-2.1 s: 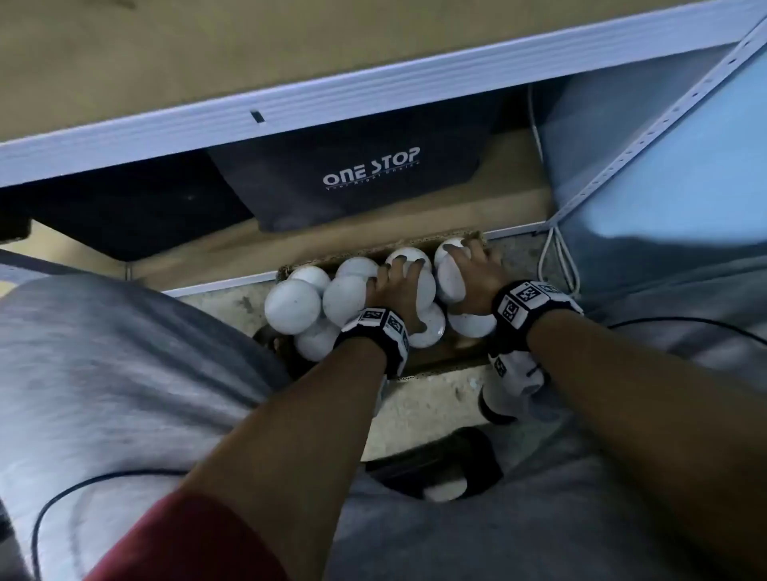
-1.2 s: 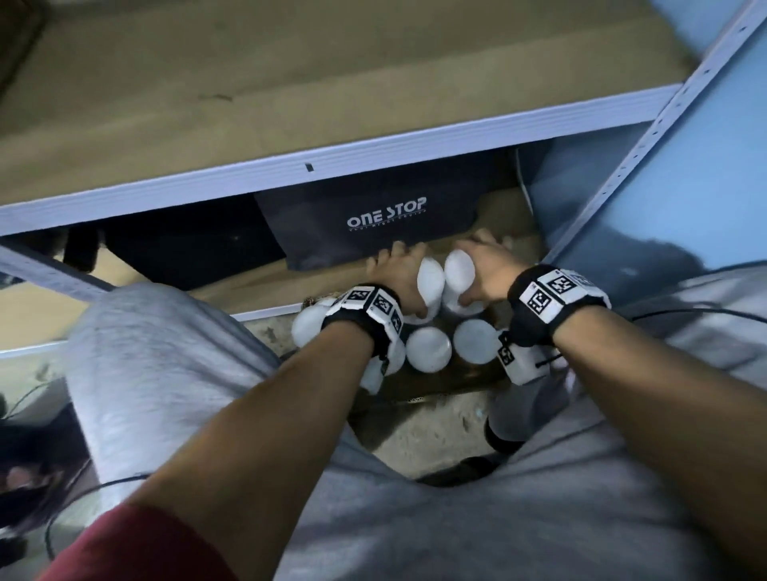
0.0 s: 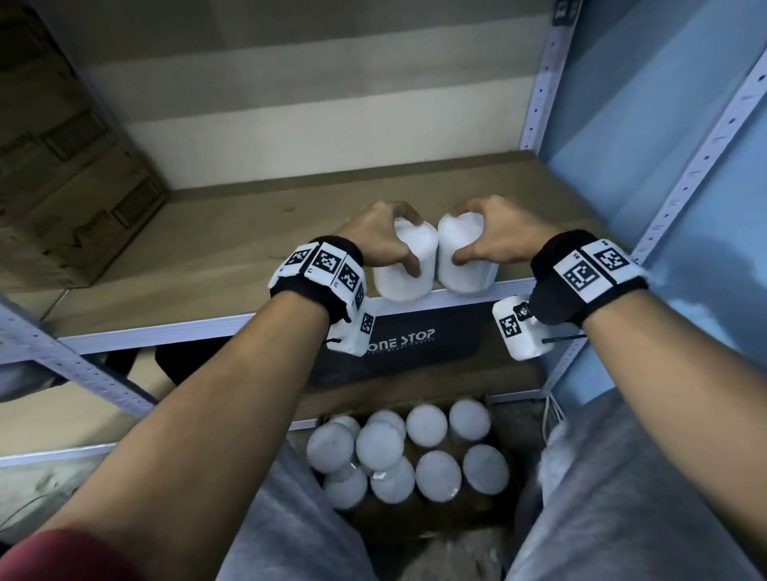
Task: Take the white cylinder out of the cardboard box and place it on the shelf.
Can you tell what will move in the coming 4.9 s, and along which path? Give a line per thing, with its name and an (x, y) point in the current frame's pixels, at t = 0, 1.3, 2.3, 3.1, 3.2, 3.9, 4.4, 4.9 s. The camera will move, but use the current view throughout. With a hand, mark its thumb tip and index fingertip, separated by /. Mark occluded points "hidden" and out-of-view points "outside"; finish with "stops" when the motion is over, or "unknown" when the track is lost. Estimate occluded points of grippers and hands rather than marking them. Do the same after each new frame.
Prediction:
white cylinder: (406, 260) (418, 242) (438, 177) (435, 158) (429, 159) stops
white cylinder: (465, 253) (467, 238) (475, 172) (468, 154) stops
left hand: (427, 274)/(425, 226) (403, 228)/(419, 223) (430, 159)/(441, 159) (433, 150)/(429, 133) (430, 157)/(426, 138) (357, 293)/(352, 263) (323, 425)/(316, 392) (346, 474)/(338, 419)
right hand: (453, 258)/(454, 217) (474, 229)/(466, 216) (483, 157)/(477, 150) (474, 152)/(473, 134) (470, 160)/(470, 142) (390, 275)/(386, 252) (363, 406)/(364, 383) (362, 472)/(364, 426)

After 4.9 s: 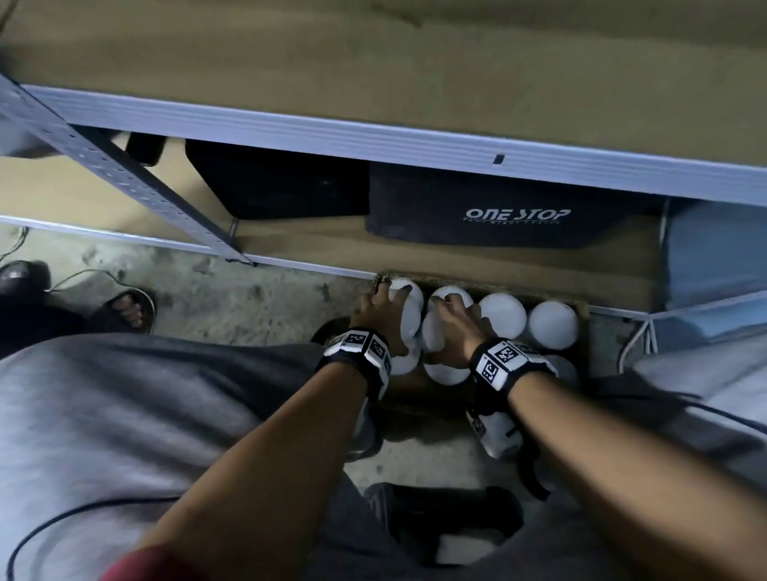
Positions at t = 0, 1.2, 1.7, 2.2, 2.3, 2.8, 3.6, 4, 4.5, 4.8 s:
white cylinder: (404, 316) (454, 236) (544, 15) (514, 56) (512, 57) (532, 46) outside outside outside outside
white cylinder: (439, 328) (549, 261) (721, 36) (640, 67) (640, 68) (667, 53) outside outside outside outside
left hand: (405, 352)/(404, 288) (474, 299)/(503, 171) (652, 39)/outside (584, 64)/outside (583, 66)/outside (585, 32)/outside outside outside outside outside
right hand: (424, 355)/(433, 303) (538, 330)/(543, 207) (719, 69)/outside (631, 65)/outside (629, 68)/outside (715, 60)/outside outside outside outside outside

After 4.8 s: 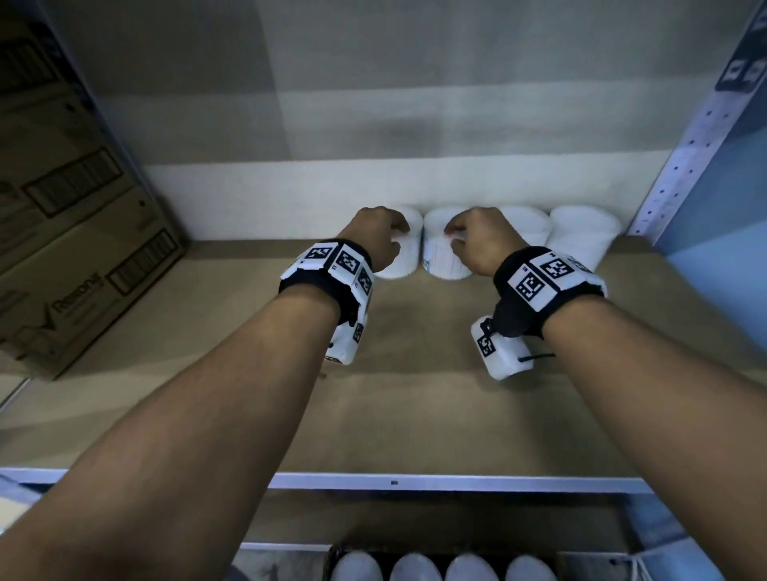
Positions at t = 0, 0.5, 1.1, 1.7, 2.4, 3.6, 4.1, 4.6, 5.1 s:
white cylinder: hidden hidden hidden outside outside (405, 425) (377, 402) (379, 412) (330, 355)
white cylinder: hidden hidden hidden outside outside (501, 428) (456, 390) (459, 400) (402, 351)
left hand: (392, 240)/(403, 224) (448, 332)/(442, 291) outside/(532, 553) outside outside (427, 489)/(416, 372) (399, 448)/(382, 358) (363, 439)/(384, 414) (306, 368)/(325, 354)
right hand: (460, 237)/(448, 224) (532, 343)/(526, 312) outside/(616, 570) outside outside (493, 488)/(492, 392) (443, 426)/(448, 351) (472, 418)/(461, 387) (406, 358)/(398, 339)

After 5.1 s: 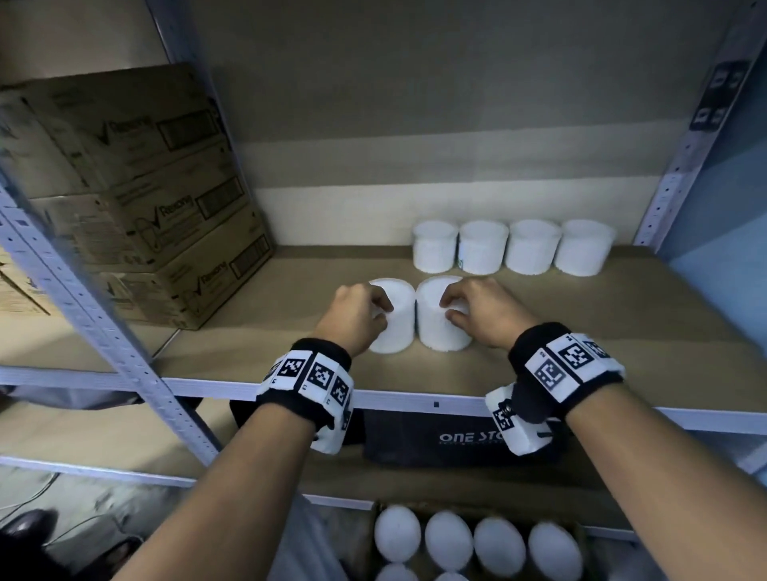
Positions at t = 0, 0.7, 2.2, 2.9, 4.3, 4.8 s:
white cylinder: (391, 315) (339, 260) (349, 245) stops
white cylinder: (442, 313) (377, 259) (391, 244) stops
white cylinder: (397, 574) (397, 574) (397, 574) (397, 574) outside (472, 511)
white cylinder: (452, 577) (452, 577) (452, 577) (452, 577) outside (532, 525)
left hand: (379, 314)/(391, 307) (330, 256)/(337, 252) (383, 311)/(379, 280) (410, 541)/(406, 502) outside/(421, 553) (479, 546)/(478, 463)
right hand: (447, 309)/(441, 299) (383, 250)/(378, 251) (436, 317)/(432, 292) (455, 526)/(451, 493) outside/(451, 565) (530, 560)/(513, 479)

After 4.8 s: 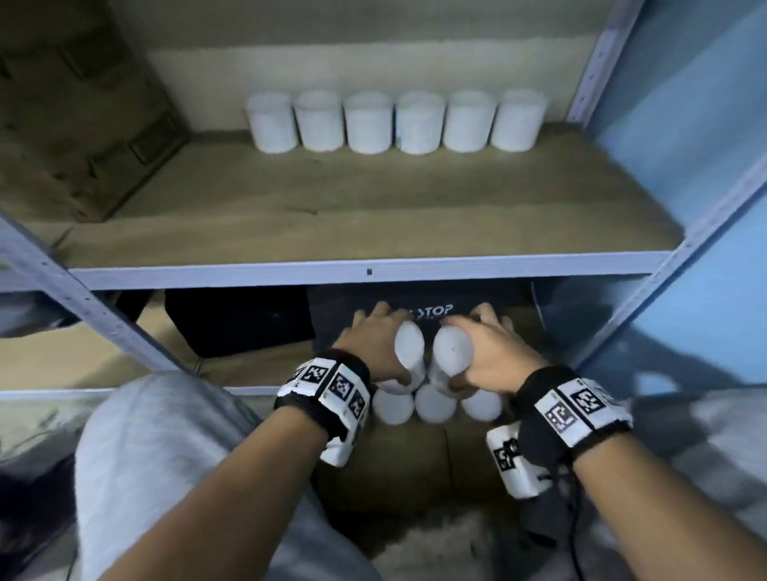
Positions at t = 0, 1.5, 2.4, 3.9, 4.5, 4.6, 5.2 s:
white cylinder: (403, 357) (415, 207) (463, 178) (478, 143) stops
white cylinder: (452, 358) (476, 209) (514, 180) (536, 144) stops
left hand: (408, 381)/(410, 321) (438, 210)/(424, 181) (456, 168)/(465, 161) (507, 212)/(504, 182) (466, 375)/(462, 350) (459, 389)/(454, 362) (454, 420)/(451, 383)
right hand: (449, 383)/(439, 327) (460, 213)/(471, 178) (523, 173)/(516, 163) (546, 214)/(544, 192) (509, 368)/(504, 347) (496, 378)/(495, 358) (468, 416)/(469, 379)

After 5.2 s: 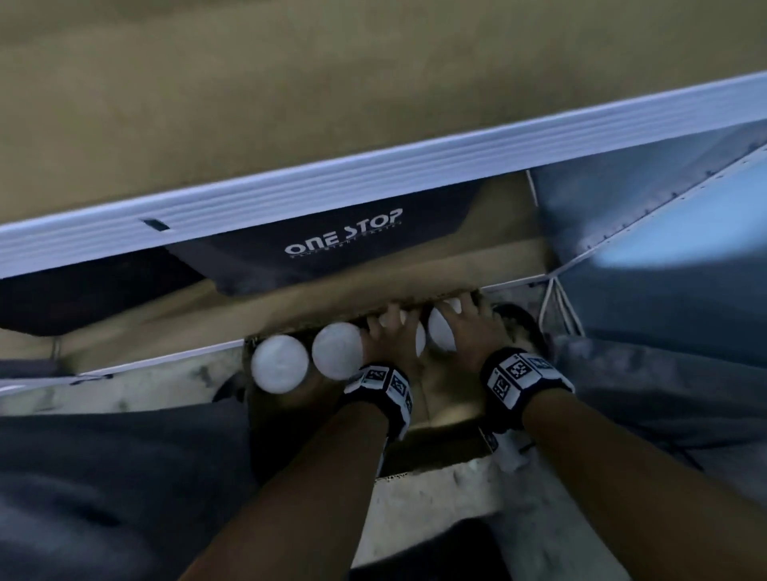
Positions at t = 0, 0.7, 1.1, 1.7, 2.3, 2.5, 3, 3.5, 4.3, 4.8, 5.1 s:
white cylinder: (403, 337) (399, 350) (385, 373) (17, 467) outside outside outside outside outside outside outside
white cylinder: (448, 326) (446, 361) (451, 374) hidden outside outside outside outside outside outside outside
left hand: (423, 361)/(414, 310) (415, 377)/(408, 320) (387, 415)/(390, 320) (90, 564)/(53, 83) outside outside unknown
right hand: (441, 351)/(438, 299) (454, 380)/(450, 317) (450, 412)/(439, 320) unknown

